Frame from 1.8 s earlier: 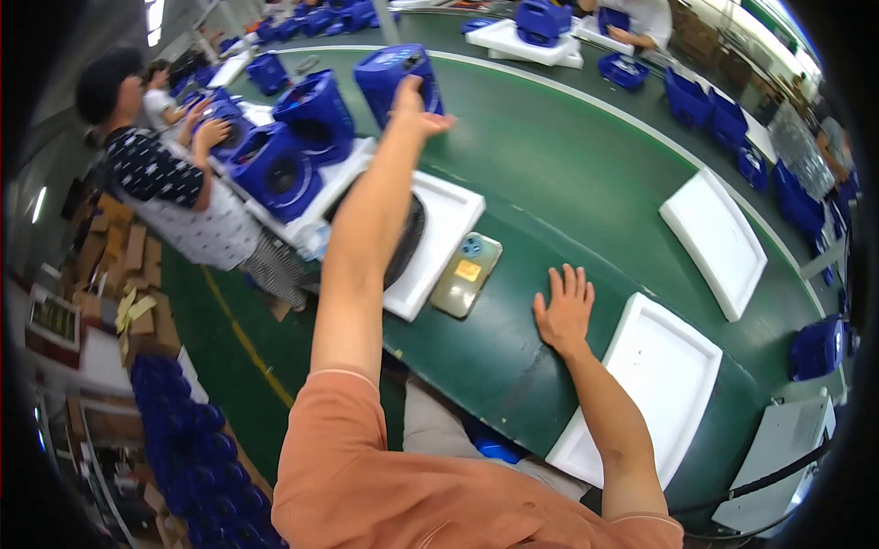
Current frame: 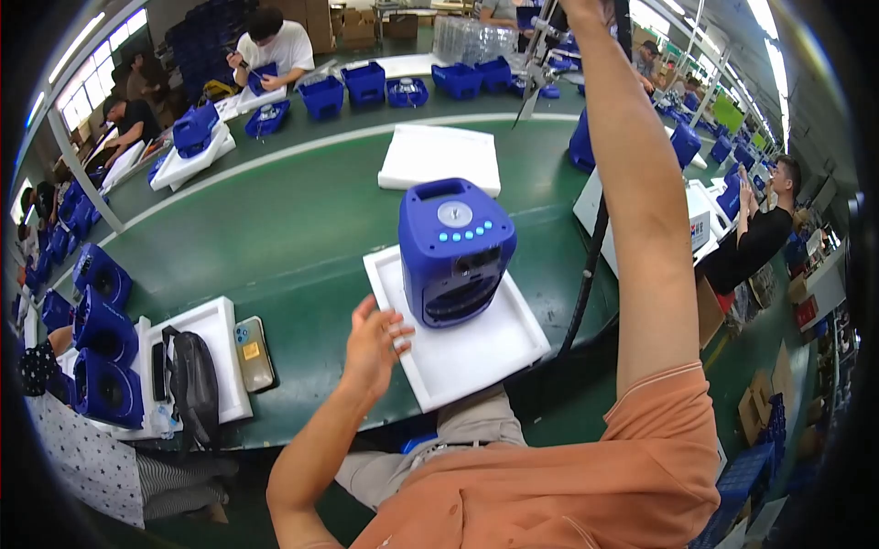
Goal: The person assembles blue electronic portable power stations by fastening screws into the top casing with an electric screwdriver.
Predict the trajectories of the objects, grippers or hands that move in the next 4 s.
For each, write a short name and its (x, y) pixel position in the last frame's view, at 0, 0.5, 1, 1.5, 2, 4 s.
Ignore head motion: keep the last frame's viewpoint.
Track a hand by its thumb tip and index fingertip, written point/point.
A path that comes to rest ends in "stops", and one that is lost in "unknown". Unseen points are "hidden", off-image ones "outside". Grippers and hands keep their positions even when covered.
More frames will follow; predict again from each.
hanging electric screwdriver: (544, 38) (510, 87) (431, 120) (422, 137) (475, 114) (516, 110)
left hand: (390, 307)/(375, 295) (432, 222)/(393, 201) (434, 228)/(390, 210) (435, 228)/(389, 211) (435, 230)/(389, 215) (435, 250)/(396, 235)
right hand: outside outside outside (439, 7)/(431, 8) outside outside

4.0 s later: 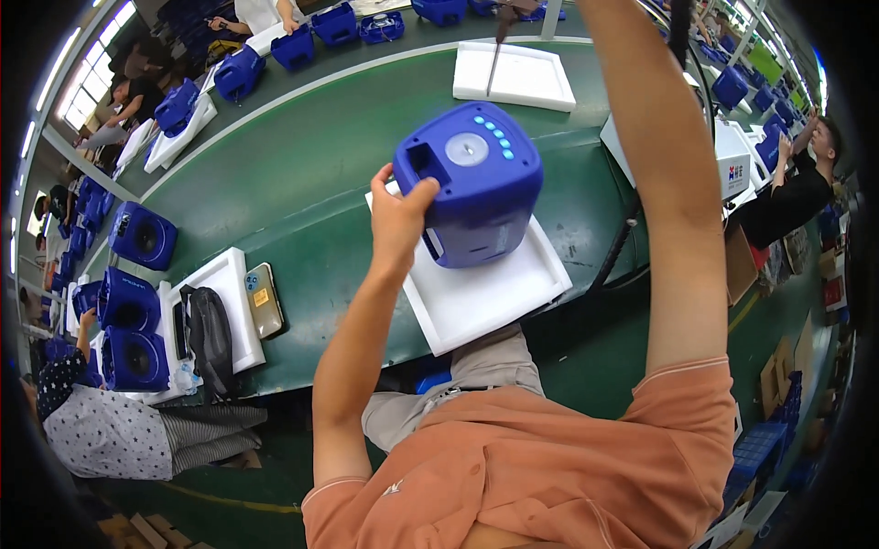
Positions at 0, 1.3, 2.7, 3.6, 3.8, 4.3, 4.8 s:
blue speaker-like power station: (471, 183) (461, 161) (444, 163) (407, 253) (369, 206) (423, 32) (451, 42)
hanging electric screwdriver: (511, 14) (485, 39) (535, 51) outside outside outside outside
left hand: (430, 178)/(392, 163) (431, 200)/(389, 170) (486, 223)/(461, 200) (419, 317)/(402, 288) (385, 281)/(366, 249) (375, 116)/(357, 101) (359, 114)/(347, 66)

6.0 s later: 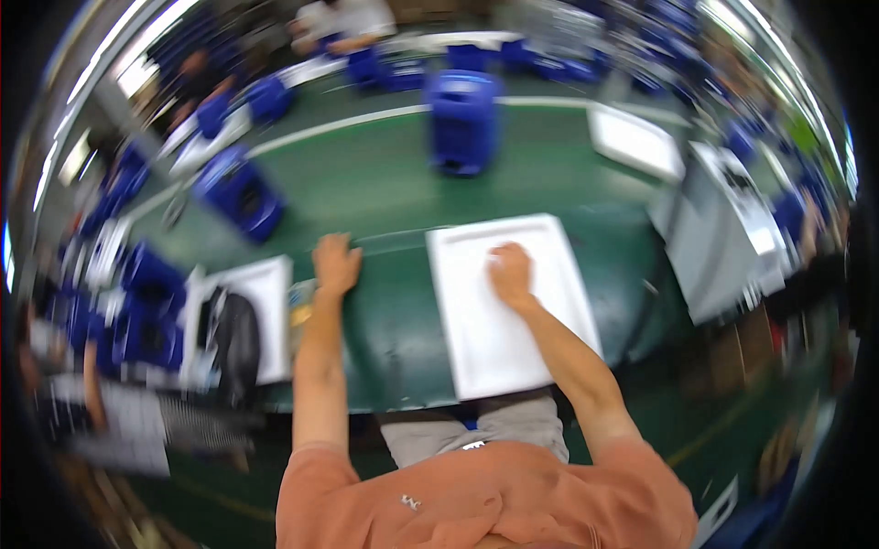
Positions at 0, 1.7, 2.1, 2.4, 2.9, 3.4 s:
blue speaker-like power station: (239, 194) (496, 226) (526, 264) (540, 264) stops
hanging electric screwdriver: hidden (615, 18) (602, 47) (584, 72) (546, 104) (549, 118)
left hand: (357, 251)/(345, 233) (498, 264)/(519, 253) (526, 312)/(540, 312) (549, 321)/(524, 278) (518, 251)/(465, 219) (520, 255)/(467, 222)
right hand: (491, 262)/(491, 253) outside outside outside outside outside

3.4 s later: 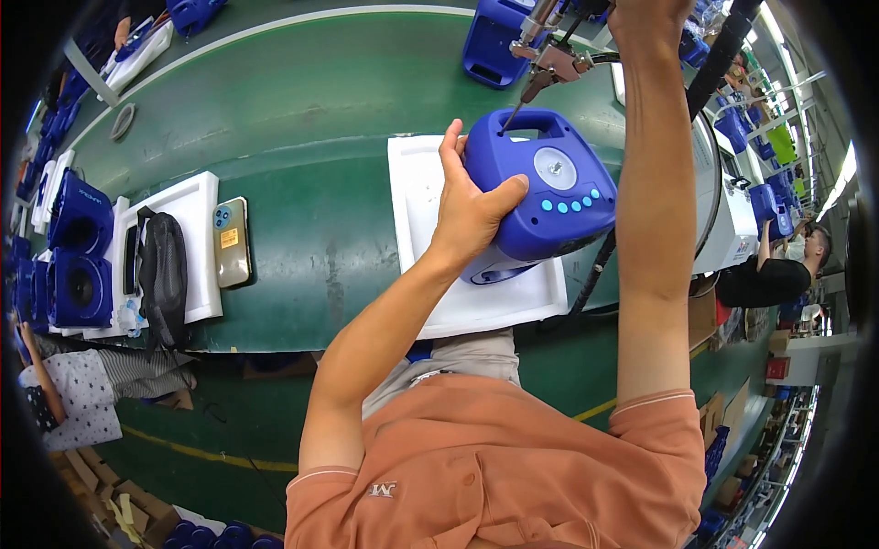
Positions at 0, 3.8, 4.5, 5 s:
blue speaker-like power station: (536, 189) (537, 169) (554, 164) (522, 155)
hanging electric screwdriver: (556, 41) hidden hidden (639, 75)
left hand: (522, 177)/(453, 126) (501, 178)/(447, 136) (528, 228)/(521, 197) (538, 218)/(523, 205)

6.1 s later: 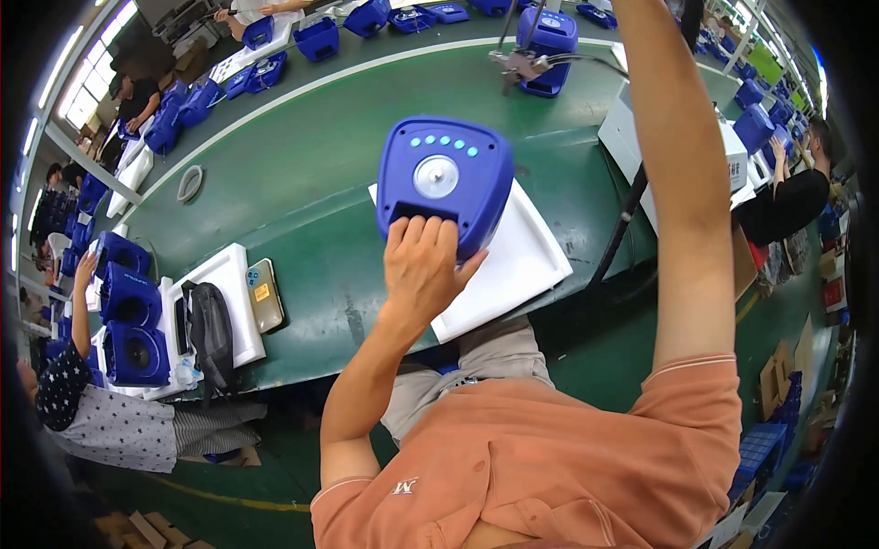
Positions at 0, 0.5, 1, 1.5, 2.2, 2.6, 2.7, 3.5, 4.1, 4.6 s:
blue speaker-like power station: (444, 185) (411, 262) (354, 87) (373, 79) (373, 86) stops
hanging electric screwdriver: (523, 48) hidden hidden hidden hidden hidden hidden hidden outside outside
left hand: (480, 252)/(448, 244) (407, 332)/(406, 306) (374, 128)/(360, 125) (393, 108)/(379, 76) (320, 225)/(308, 223) (319, 226)/(307, 222) stops

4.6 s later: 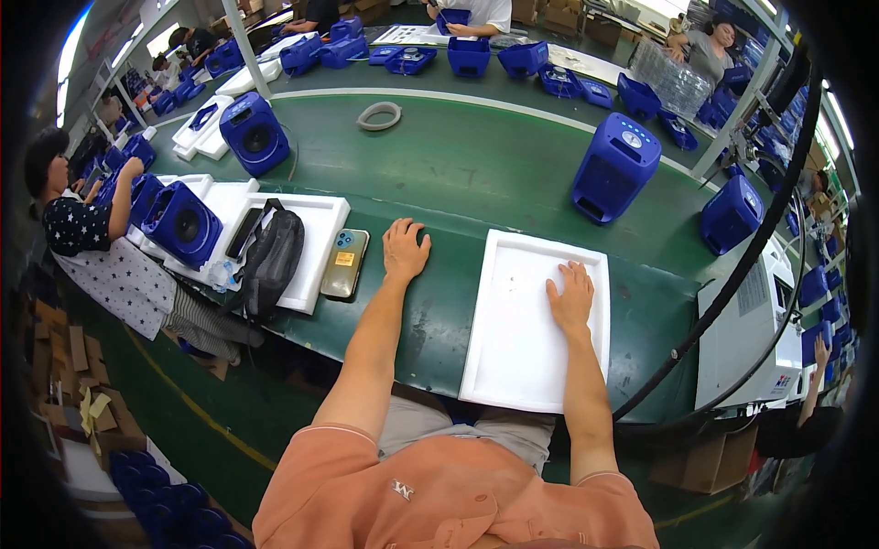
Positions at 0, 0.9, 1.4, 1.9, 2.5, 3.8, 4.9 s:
blue speaker-like power station: (254, 133) (254, 133) (254, 133) (254, 133) (254, 133) (254, 133) (311, 128)

